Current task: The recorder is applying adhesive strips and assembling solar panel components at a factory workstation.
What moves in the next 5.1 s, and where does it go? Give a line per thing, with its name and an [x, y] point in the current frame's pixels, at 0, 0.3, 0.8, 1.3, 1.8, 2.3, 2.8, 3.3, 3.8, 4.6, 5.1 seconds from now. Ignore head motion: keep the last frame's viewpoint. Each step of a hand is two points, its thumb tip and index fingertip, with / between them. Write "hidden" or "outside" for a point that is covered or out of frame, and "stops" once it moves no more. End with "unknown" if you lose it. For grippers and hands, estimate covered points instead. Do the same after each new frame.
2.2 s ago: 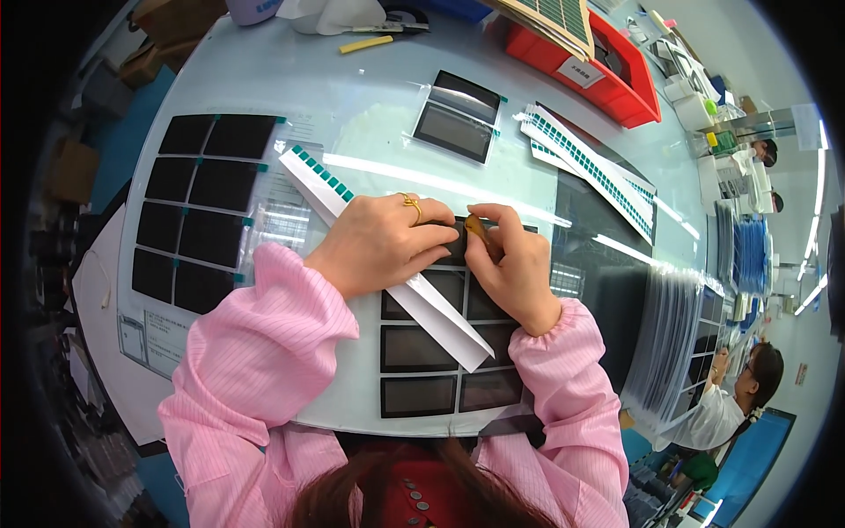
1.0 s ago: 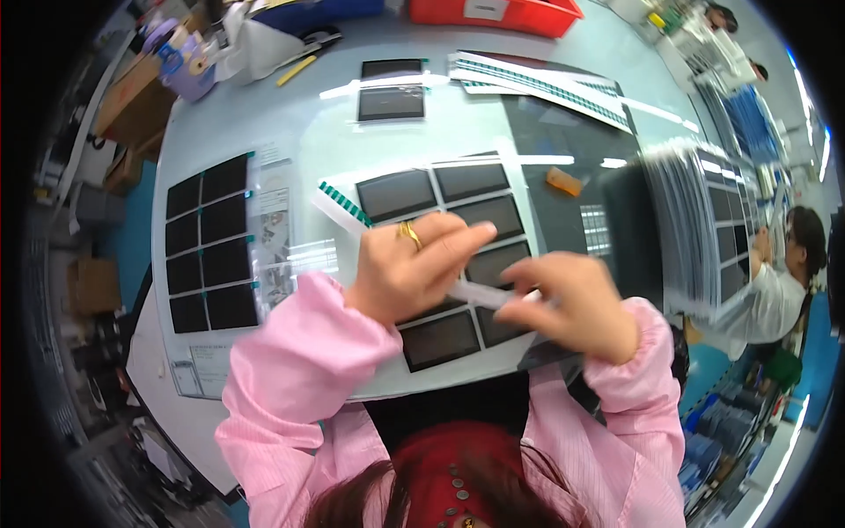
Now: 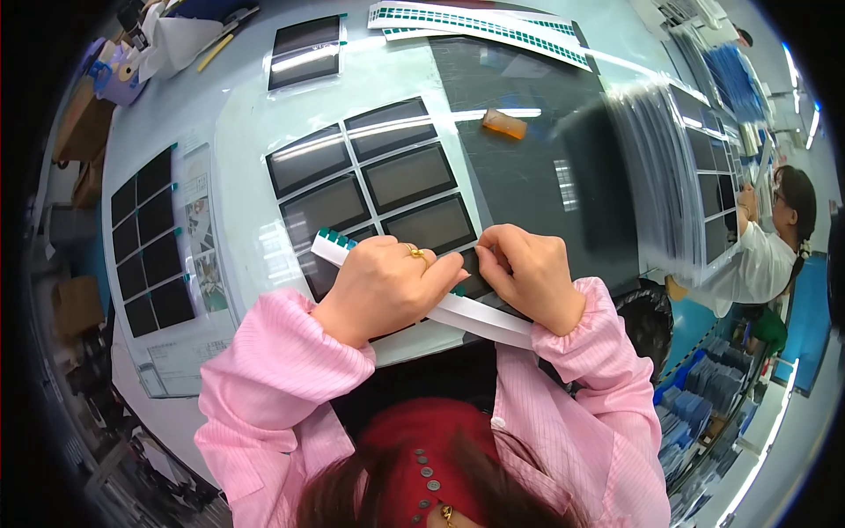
white backing strip with green stickers: [425, 298] [427, 298] [427, 300] [423, 308] [425, 307] [481, 274] [449, 292] [412, 313] [424, 315] [350, 340] [345, 324]
left hand: [451, 273]/[443, 264] [448, 265]/[446, 259] [439, 270]/[456, 250] [443, 281]/[456, 264] [445, 280]/[457, 267] [489, 259]/[479, 255] [490, 238]/[482, 215] [441, 291]/[450, 274] [435, 280]/[460, 251] [372, 311]/[397, 284] [362, 288]/[364, 282]
right hand: [481, 248]/[484, 244] [478, 272]/[482, 268] [479, 288]/[485, 285] [491, 238]/[495, 249] [492, 242]/[495, 252] [512, 224]/[530, 231] [514, 230]/[508, 227] [495, 246]/[502, 248] [480, 262]/[504, 229] [473, 234]/[482, 227] [408, 288]/[406, 282]

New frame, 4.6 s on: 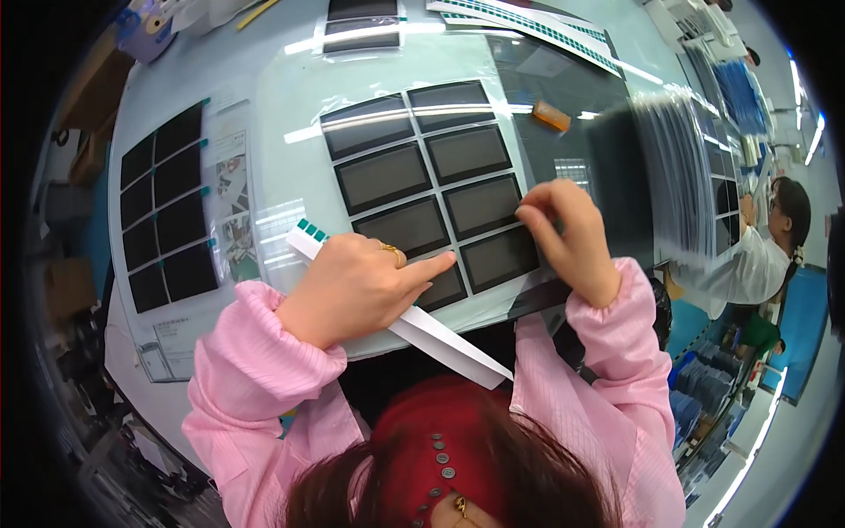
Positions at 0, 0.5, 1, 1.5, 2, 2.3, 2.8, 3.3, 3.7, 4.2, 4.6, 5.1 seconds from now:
white backing strip with green stickers: [396, 314] [394, 296] [404, 296] [401, 295] [398, 301] [399, 300] [399, 300] [400, 299] [394, 305] [400, 304] [399, 296] [396, 290]
left hand: [419, 284]/[450, 257] [414, 259]/[419, 253] [417, 257]/[439, 240] [421, 255]/[440, 236] [424, 276]/[432, 266] [425, 280]/[432, 266] [426, 280]/[439, 261] [429, 276]/[437, 258] [419, 291]/[433, 278] [424, 273]/[446, 254] [399, 247]/[447, 209] [395, 240]/[437, 196]
right hand: [522, 215]/[531, 208] [457, 263]/[459, 256] [439, 305]/[444, 300] [436, 294]/[433, 283] [466, 247]/[474, 256] [466, 249]/[474, 262] [466, 248]/[474, 260] [460, 250]/[476, 258] [459, 252]/[473, 257] [454, 270]/[482, 241] [443, 251]/[474, 238] [444, 244]/[473, 233]

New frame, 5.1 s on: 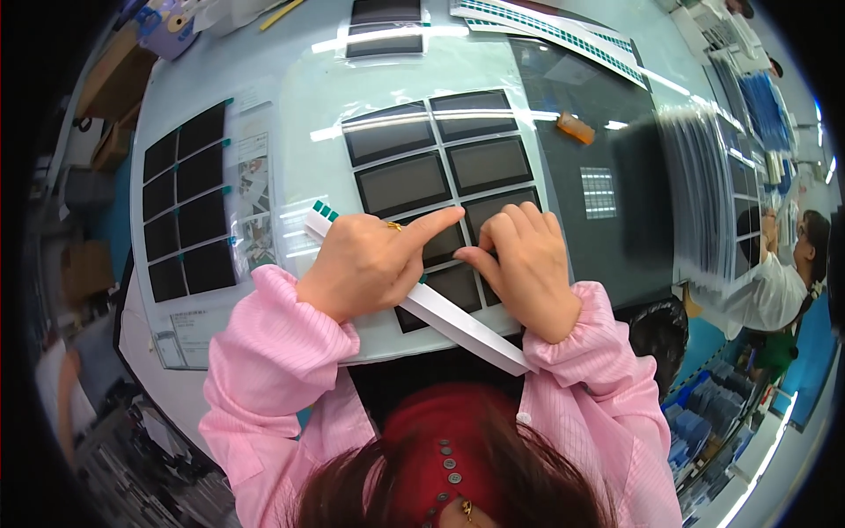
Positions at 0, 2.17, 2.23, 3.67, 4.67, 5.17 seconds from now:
white backing strip with green stickers: [412, 298] [490, 239] [490, 238] hidden [484, 259] [483, 260]
left hand: [413, 248]/[457, 208] [500, 191]/[527, 163] [501, 192]/[528, 162] unknown
right hand: [463, 254]/[491, 245] [515, 229]/[516, 225] [510, 233]/[513, 229] [540, 189]/[542, 200] [536, 191]/[545, 200] [532, 198]/[553, 180]

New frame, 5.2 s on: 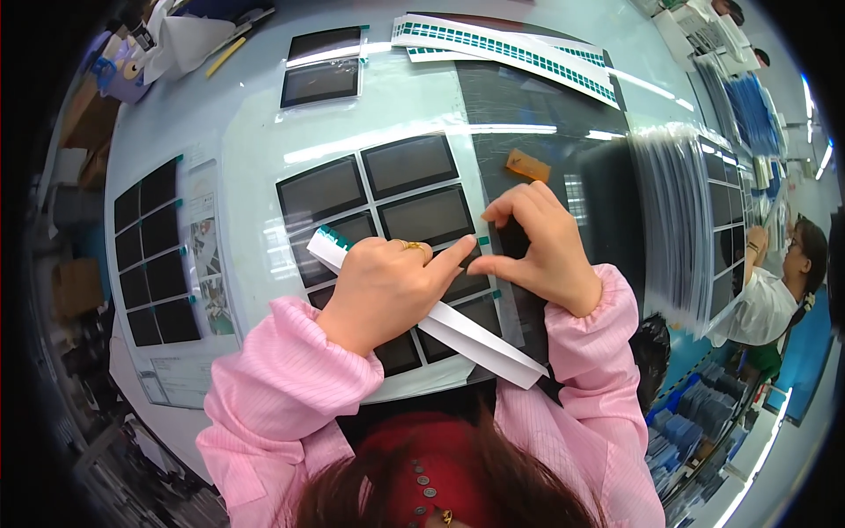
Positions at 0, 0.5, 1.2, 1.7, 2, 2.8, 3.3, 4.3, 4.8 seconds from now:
white backing strip with green stickers: [424, 315] [369, 332] [350, 345] [346, 324] [362, 324] [354, 336] stops
small green sticker tab: [483, 240] [482, 241] [470, 246] [460, 251] [460, 251] hidden hidden hidden hidden
left hand: [450, 273]/[458, 245] [387, 288]/[397, 242] [371, 305]/[383, 281] [358, 274]/[368, 251] [348, 257]/[339, 241] [364, 277]/[361, 264] [369, 293]/[370, 279] [364, 294]/[359, 285] [369, 297]/[378, 283]
right hand: [476, 246]/[500, 225] [452, 242]/[492, 209] [446, 257]/[450, 244] [385, 305]/[394, 295] [394, 344]/[414, 334] [405, 265]/[416, 272] [403, 258]/[416, 270] [400, 263]/[416, 270] [406, 267]/[420, 269]

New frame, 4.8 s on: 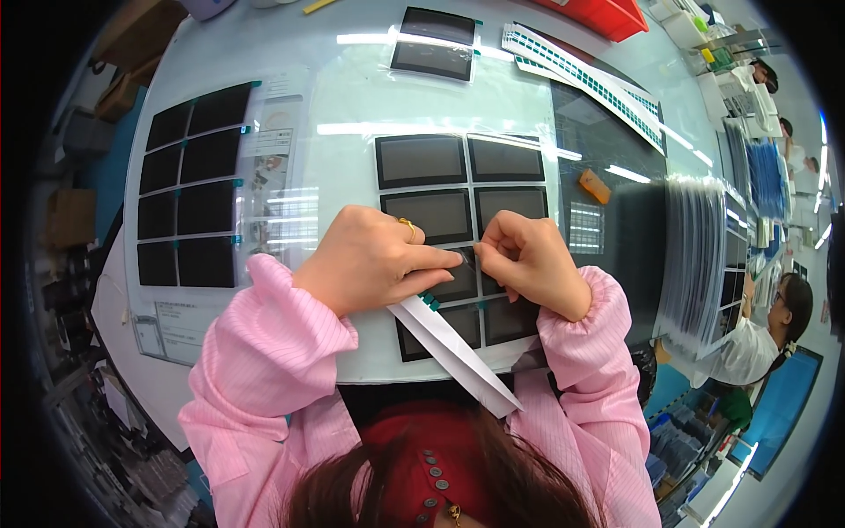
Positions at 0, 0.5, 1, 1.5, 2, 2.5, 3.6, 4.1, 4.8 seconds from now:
white backing strip with green stickers: [416, 315] [421, 315] [423, 313] [553, 269] [533, 195] [517, 244] [517, 308] [509, 312] [507, 312]
clear sheet of eight dark panels: [477, 243] [477, 243] [477, 243] [474, 238] [474, 274] [465, 292] stops
small green sticker tab: [481, 305] [481, 305] [481, 305] [479, 299] [479, 335] hidden [472, 353] stops
small green sticker tab: hidden hidden hidden hidden [552, 275] [545, 292] hidden [547, 292] [547, 292]
small green sticker tab: [474, 247] [473, 244] [472, 242] [471, 240] [475, 278] [468, 297] hidden hidden hidden
small green sticker tab: hidden hidden hidden hidden hidden hidden [518, 290] [556, 247] [539, 248]
left hand: [439, 273]/[453, 261] [428, 252]/[459, 235] [416, 242]/[462, 212] [365, 160]/[389, 115] [351, 145]/[370, 106] [362, 161]/[387, 134] [507, 236]/[538, 218] [511, 261]/[529, 249] unknown
right hand: [477, 251]/[490, 256] [465, 251]/[499, 220] [463, 224]/[493, 208] [493, 359]/[502, 353] [492, 378]/[497, 378] [462, 344]/[488, 335] [529, 292]/[528, 290] [558, 243]/[560, 252] [544, 242]/[545, 255]

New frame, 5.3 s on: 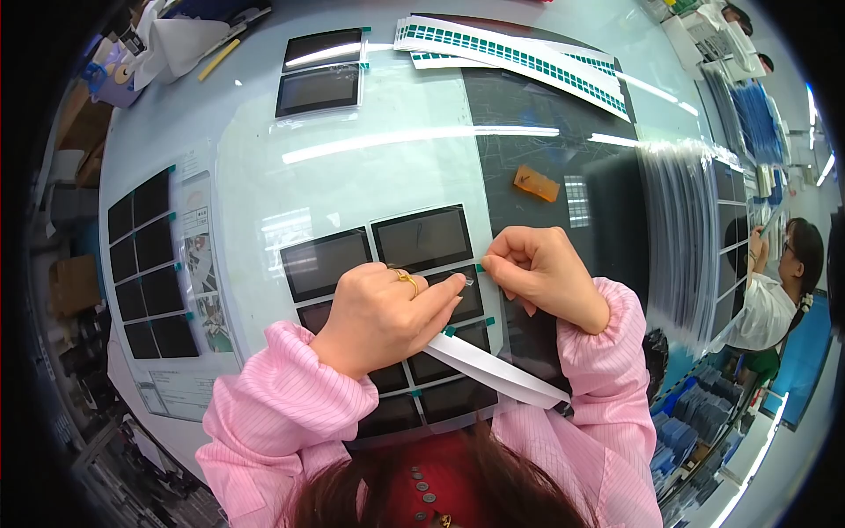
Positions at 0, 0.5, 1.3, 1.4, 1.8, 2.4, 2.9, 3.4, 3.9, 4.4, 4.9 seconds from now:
white backing strip with green stickers: [446, 347] [447, 347] [447, 346] [447, 346] [448, 347] [449, 347] [447, 349] [448, 350] [398, 363] [378, 371] [372, 362]
left hand: [449, 298]/[452, 284] [449, 298]/[452, 284] [447, 297]/[453, 284] [446, 297]/[456, 282] [449, 296]/[449, 284] [450, 297]/[451, 285] [446, 298]/[455, 285] [445, 297]/[457, 277] [354, 290]/[371, 269] [369, 324]/[380, 288] [363, 309]/[365, 302]
right hand: [486, 261]/[492, 274] [485, 261]/[492, 274] [486, 262]/[489, 274] [486, 263]/[490, 273] [484, 265]/[489, 276] [482, 264]/[491, 276] [478, 260]/[493, 271] [474, 273]/[498, 256] [457, 260]/[495, 222] [492, 223]/[507, 219] [408, 299]/[405, 283]

